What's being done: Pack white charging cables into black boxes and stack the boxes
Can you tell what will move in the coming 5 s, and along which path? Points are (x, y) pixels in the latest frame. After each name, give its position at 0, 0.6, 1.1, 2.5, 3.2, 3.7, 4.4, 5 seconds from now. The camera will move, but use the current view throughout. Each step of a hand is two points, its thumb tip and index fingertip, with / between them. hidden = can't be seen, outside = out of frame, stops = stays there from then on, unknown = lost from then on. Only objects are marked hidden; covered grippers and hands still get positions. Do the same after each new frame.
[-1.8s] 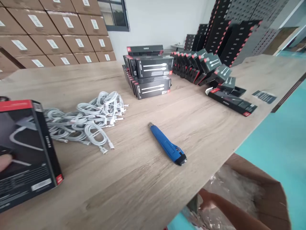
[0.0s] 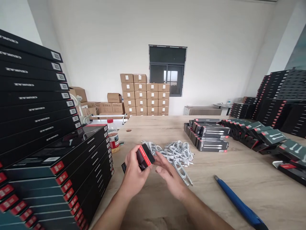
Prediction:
black cable box with red top: (140, 159) (139, 164) (141, 168) (146, 168) (141, 169) (138, 169) (135, 180) (132, 186)
left hand: (149, 163)/(142, 146) (150, 174)/(158, 156) (153, 181)/(165, 165) (161, 178)/(170, 162) (160, 174)/(160, 155) (158, 171)/(158, 155) (157, 172)/(156, 153) (157, 180)/(156, 161)
right hand: (156, 168)/(155, 152) (155, 171)/(149, 165) (161, 174)/(159, 170) (163, 169)/(159, 165) (161, 165)/(158, 166) (162, 163)/(159, 160) (180, 145)/(181, 143) (174, 155)/(173, 157)

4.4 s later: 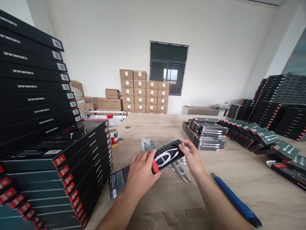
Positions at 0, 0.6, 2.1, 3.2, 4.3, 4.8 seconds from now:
black cable box with red top: (135, 175) (131, 181) (154, 166) (158, 174) (124, 143) (63, 139)
left hand: (157, 168)/(157, 150) (157, 176)/(156, 157) (148, 153)/(145, 146) (151, 161)/(158, 161) (150, 175)/(155, 167) unknown
right hand: (181, 143)/(181, 141) (174, 152)/(173, 154) (163, 164)/(163, 150) (169, 160)/(165, 159) (128, 124)/(127, 122) (68, 133)/(75, 124)

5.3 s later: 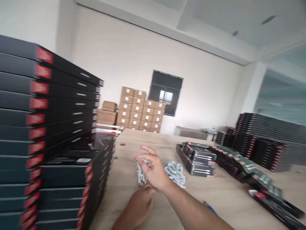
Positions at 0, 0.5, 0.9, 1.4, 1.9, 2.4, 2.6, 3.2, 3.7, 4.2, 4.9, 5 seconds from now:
black cable box with red top: (202, 171) (202, 171) (201, 168) (161, 207) (140, 192) (144, 177) (146, 178) (149, 179) (161, 195) (155, 181) (152, 175) (154, 175)
blue utility knife: (209, 208) (209, 208) (209, 208) (209, 208) (214, 209) (162, 184) (162, 190) (161, 192) (170, 180) (171, 182) (164, 190) (165, 194)
right hand: (142, 161)/(137, 156) (200, 170)/(195, 160) (206, 172)/(201, 168) (176, 212)/(167, 205) (210, 209)/(211, 210) (162, 190)/(160, 181) (163, 195)/(159, 186) (161, 195)/(158, 187) (170, 183)/(169, 176) (169, 184)/(168, 178) (162, 194)/(161, 190) (161, 196)/(161, 193)

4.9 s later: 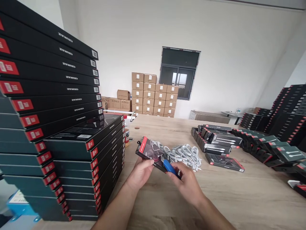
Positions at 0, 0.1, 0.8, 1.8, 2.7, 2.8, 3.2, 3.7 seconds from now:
black cable box with red top: (154, 155) (155, 154) (156, 161) (163, 183) (165, 193) (167, 197) (175, 211) (164, 189)
blue utility knife: (171, 169) (171, 173) (186, 176) (193, 211) stops
clear plastic wrap: hidden hidden hidden (183, 160) (188, 162) (189, 166) (186, 187) (187, 184)
left hand: (156, 158)/(155, 144) (158, 160)/(156, 145) (149, 150)/(155, 152) (164, 158)/(177, 172) (168, 166)/(181, 180) (172, 172)/(183, 191) (180, 188)/(181, 203) (170, 173)/(180, 180)
right hand: (170, 172)/(168, 168) (169, 173)/(168, 171) (180, 166)/(180, 157) (192, 152)/(195, 166) (194, 152)/(193, 154) (192, 159)/(188, 151) (184, 177)/(188, 186) (180, 168)/(181, 172)

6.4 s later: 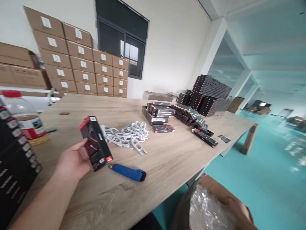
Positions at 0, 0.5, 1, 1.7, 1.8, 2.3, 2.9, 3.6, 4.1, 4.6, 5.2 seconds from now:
black cable box with red top: (96, 144) (94, 150) (91, 158) (105, 146) (105, 146) (94, 152) (88, 155) (89, 157) (89, 158) (93, 159) (93, 158)
blue utility knife: (128, 172) (121, 176) (180, 157) (185, 156) stops

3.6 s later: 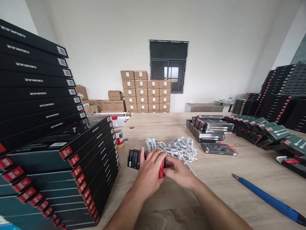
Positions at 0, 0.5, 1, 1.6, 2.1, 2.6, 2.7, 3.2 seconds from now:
black cable box with red top: (147, 163) (147, 164) (150, 166) (149, 165) (144, 165) (142, 171) (143, 171) (140, 178)
left hand: (160, 171)/(170, 156) (161, 172)/(169, 156) (161, 175)/(172, 161) (160, 173)/(169, 157) (160, 166)/(163, 151) (160, 165)/(162, 152) (160, 165)/(162, 152) (162, 167)/(161, 149)
right hand: (163, 171)/(160, 167) (164, 172)/(160, 167) (166, 169)/(161, 164) (169, 167)/(164, 165) (170, 156)/(167, 149) (170, 160)/(161, 160) (168, 162)/(160, 164) (185, 140)/(185, 142)

